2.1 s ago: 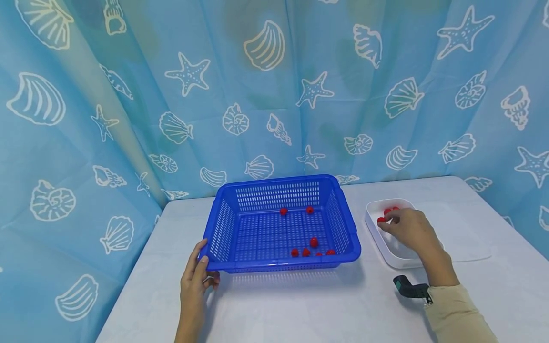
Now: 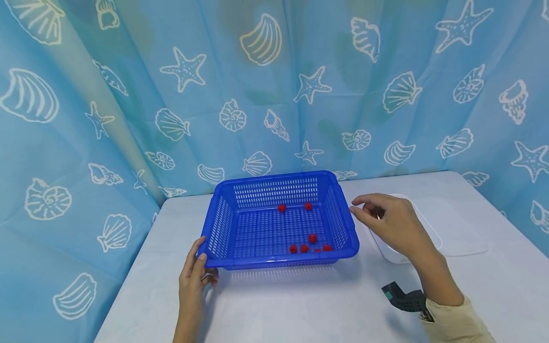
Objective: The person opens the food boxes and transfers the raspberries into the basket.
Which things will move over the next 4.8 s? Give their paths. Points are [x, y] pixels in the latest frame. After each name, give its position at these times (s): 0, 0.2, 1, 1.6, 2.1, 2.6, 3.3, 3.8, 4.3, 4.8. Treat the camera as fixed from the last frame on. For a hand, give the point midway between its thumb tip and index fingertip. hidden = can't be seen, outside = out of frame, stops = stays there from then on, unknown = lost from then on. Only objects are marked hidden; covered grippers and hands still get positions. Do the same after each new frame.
red raspberry: [386, 208] [386, 208] [386, 208] [386, 208] [390, 212] [391, 208] [381, 200] [371, 201] [363, 203] [355, 207]
right hand: [354, 206] [367, 201] [387, 199] [386, 207] [389, 213] [388, 210] [380, 200] [370, 201] [362, 204] [353, 208]

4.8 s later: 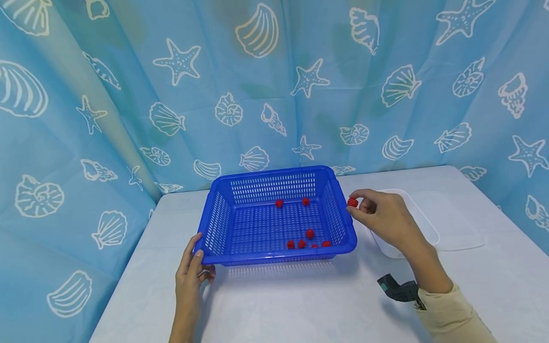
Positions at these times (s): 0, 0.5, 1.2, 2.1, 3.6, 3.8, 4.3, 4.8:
red raspberry: [353, 203] [325, 235] stops
red raspberry: hidden hidden hidden [398, 208] [380, 204] stops
right hand: [351, 204] [350, 203] [389, 192] [395, 213] [393, 207] [393, 204] [392, 204] [391, 209]

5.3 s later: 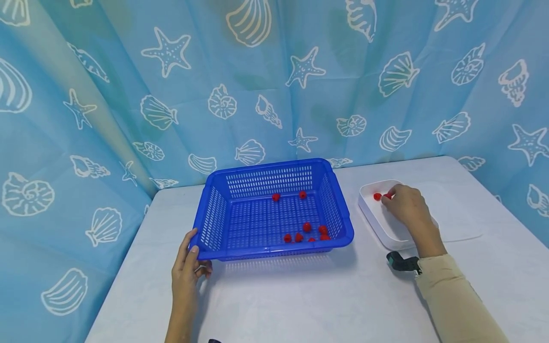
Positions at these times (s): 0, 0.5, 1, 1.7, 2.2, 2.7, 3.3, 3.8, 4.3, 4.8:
red raspberry: [388, 196] [389, 193] [386, 191] [382, 190] [377, 189] [371, 187] [365, 186] [354, 190] [343, 193] [314, 206]
right hand: [388, 198] [388, 195] [385, 192] [382, 190] [377, 189] [371, 186] [365, 187] [356, 190] [345, 194] [338, 195]

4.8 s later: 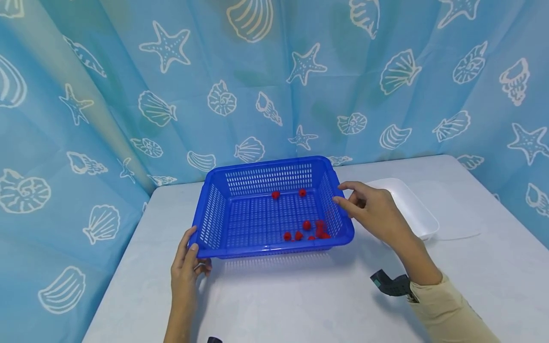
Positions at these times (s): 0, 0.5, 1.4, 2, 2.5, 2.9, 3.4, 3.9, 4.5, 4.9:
right hand: [339, 194] [352, 187] [382, 186] [382, 193] [381, 194] [380, 195] [379, 196] [380, 198] [382, 194] [382, 193]

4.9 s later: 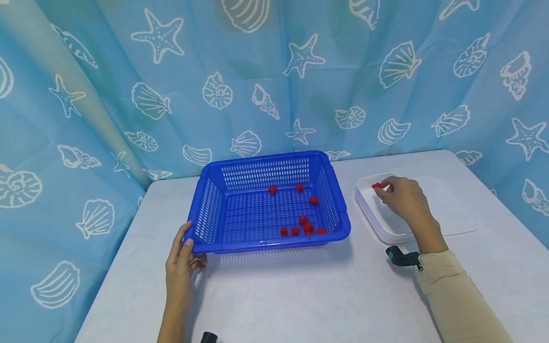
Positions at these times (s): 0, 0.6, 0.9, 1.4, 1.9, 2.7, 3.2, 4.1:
red raspberry: [377, 186] [376, 184] [375, 183] [373, 182] [372, 184] [370, 184] [368, 184] [362, 184]
right hand: [379, 189] [378, 187] [378, 186] [377, 186] [375, 187] [374, 187] [372, 186] [367, 186]

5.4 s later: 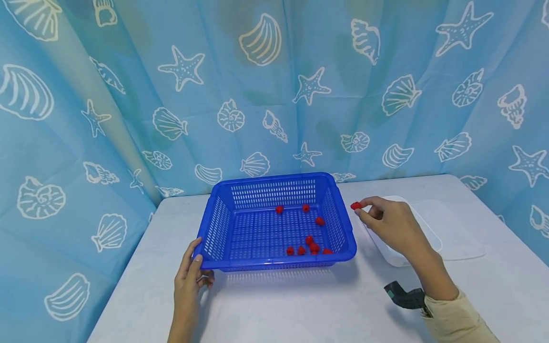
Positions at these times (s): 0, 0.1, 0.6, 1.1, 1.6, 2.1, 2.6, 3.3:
red raspberry: [356, 206] [355, 206] [351, 208] [347, 210] [343, 214] [339, 216] [337, 218] hidden
right hand: [361, 209] [359, 209] [355, 210] [351, 213] [347, 216] [344, 218] [342, 220] [348, 219]

